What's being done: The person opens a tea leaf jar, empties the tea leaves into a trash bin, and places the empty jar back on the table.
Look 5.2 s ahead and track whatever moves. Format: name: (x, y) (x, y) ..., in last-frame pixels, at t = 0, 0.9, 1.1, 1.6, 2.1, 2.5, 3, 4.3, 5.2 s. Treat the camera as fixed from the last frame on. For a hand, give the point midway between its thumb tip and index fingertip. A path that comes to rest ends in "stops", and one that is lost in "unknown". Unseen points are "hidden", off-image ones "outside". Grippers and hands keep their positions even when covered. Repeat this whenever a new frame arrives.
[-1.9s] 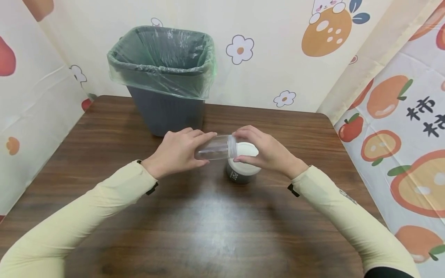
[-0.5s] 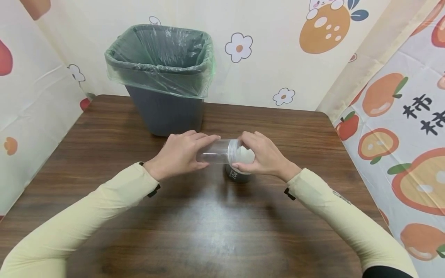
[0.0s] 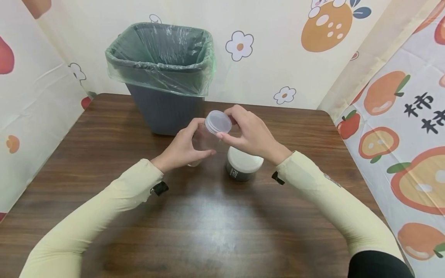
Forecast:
tall clear plastic jar with translucent cap: (210, 135) (198, 143) stops
wide clear plastic tea jar: (243, 168) (243, 168) (243, 168) (243, 168) (243, 168) (243, 168) (243, 168) (237, 167) (234, 165)
left hand: (212, 138) (203, 137) (203, 138) (202, 139) (203, 141) (186, 134) (221, 167) (242, 163) (239, 164)
right hand: (221, 127) (202, 129) (201, 131) (199, 131) (199, 131) (209, 131) (230, 140) (237, 156) (239, 158)

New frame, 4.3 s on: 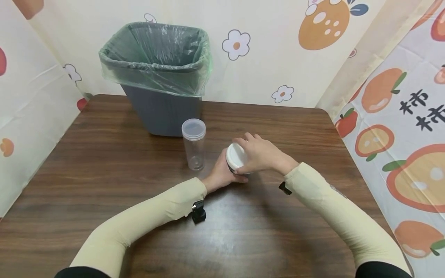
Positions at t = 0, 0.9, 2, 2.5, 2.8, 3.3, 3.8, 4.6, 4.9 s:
wide clear plastic tea jar: (235, 168) (231, 165) (226, 181) (228, 169) (227, 170) (228, 172) (231, 170) stops
white round screw lid: (240, 158) (241, 157) (238, 173) (238, 164) (238, 166) (240, 171) (243, 168) stops
left hand: (241, 163) (237, 165) (232, 177) (231, 170) (230, 171) (231, 171) (234, 171) stops
right hand: (235, 157) (236, 159) (235, 179) (234, 153) (232, 164) (240, 178) (238, 156) (238, 173) (242, 157)

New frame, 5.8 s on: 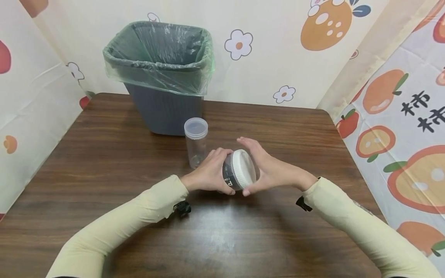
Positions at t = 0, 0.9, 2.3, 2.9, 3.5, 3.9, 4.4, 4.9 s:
wide clear plastic tea jar: (231, 172) (232, 173) (237, 170) (235, 169) (236, 170) (237, 170) (241, 172) (242, 164)
white round screw lid: (244, 169) (245, 173) (267, 156) (267, 159) (267, 165) (267, 165) (268, 167) (272, 168)
right hand: (240, 166) (243, 177) (263, 158) (264, 160) (263, 165) (263, 167) (263, 169) (263, 148)

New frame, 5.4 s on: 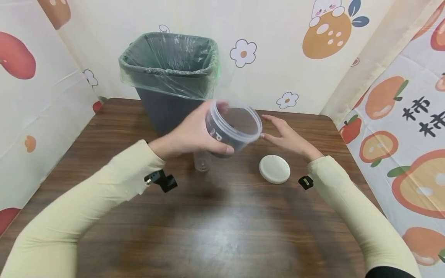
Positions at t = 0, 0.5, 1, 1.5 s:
wide clear plastic tea jar: (232, 129) (185, 64) (140, 28) (139, 20)
left hand: (229, 125) (185, 62) (143, 25) (134, 7)
right hand: (263, 125) (257, 101) (236, 66) (212, 61)

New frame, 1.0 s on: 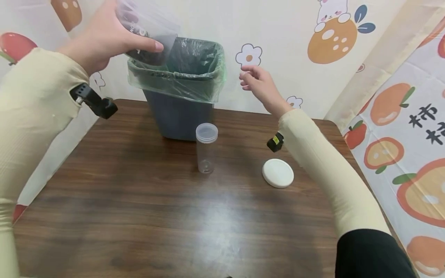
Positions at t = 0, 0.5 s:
left hand: (152, 28) (143, 11)
right hand: (241, 69) (217, 64)

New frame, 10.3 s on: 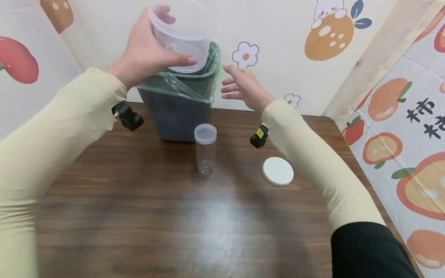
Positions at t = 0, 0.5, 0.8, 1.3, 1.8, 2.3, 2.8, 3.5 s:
wide clear plastic tea jar: (182, 36) (221, 72) (230, 96) (239, 128) (247, 148) (245, 160) (243, 162) (246, 172)
white round screw lid: (277, 171) (277, 171) (277, 171) (277, 171) (277, 171) (277, 171) (276, 171) (276, 152)
left hand: (180, 31) (219, 71) (228, 96) (235, 129) (245, 149) (244, 162) (241, 164) (243, 174)
right hand: (225, 66) (242, 89) (251, 102) (267, 135) (270, 162) (270, 171) (271, 170) (274, 157)

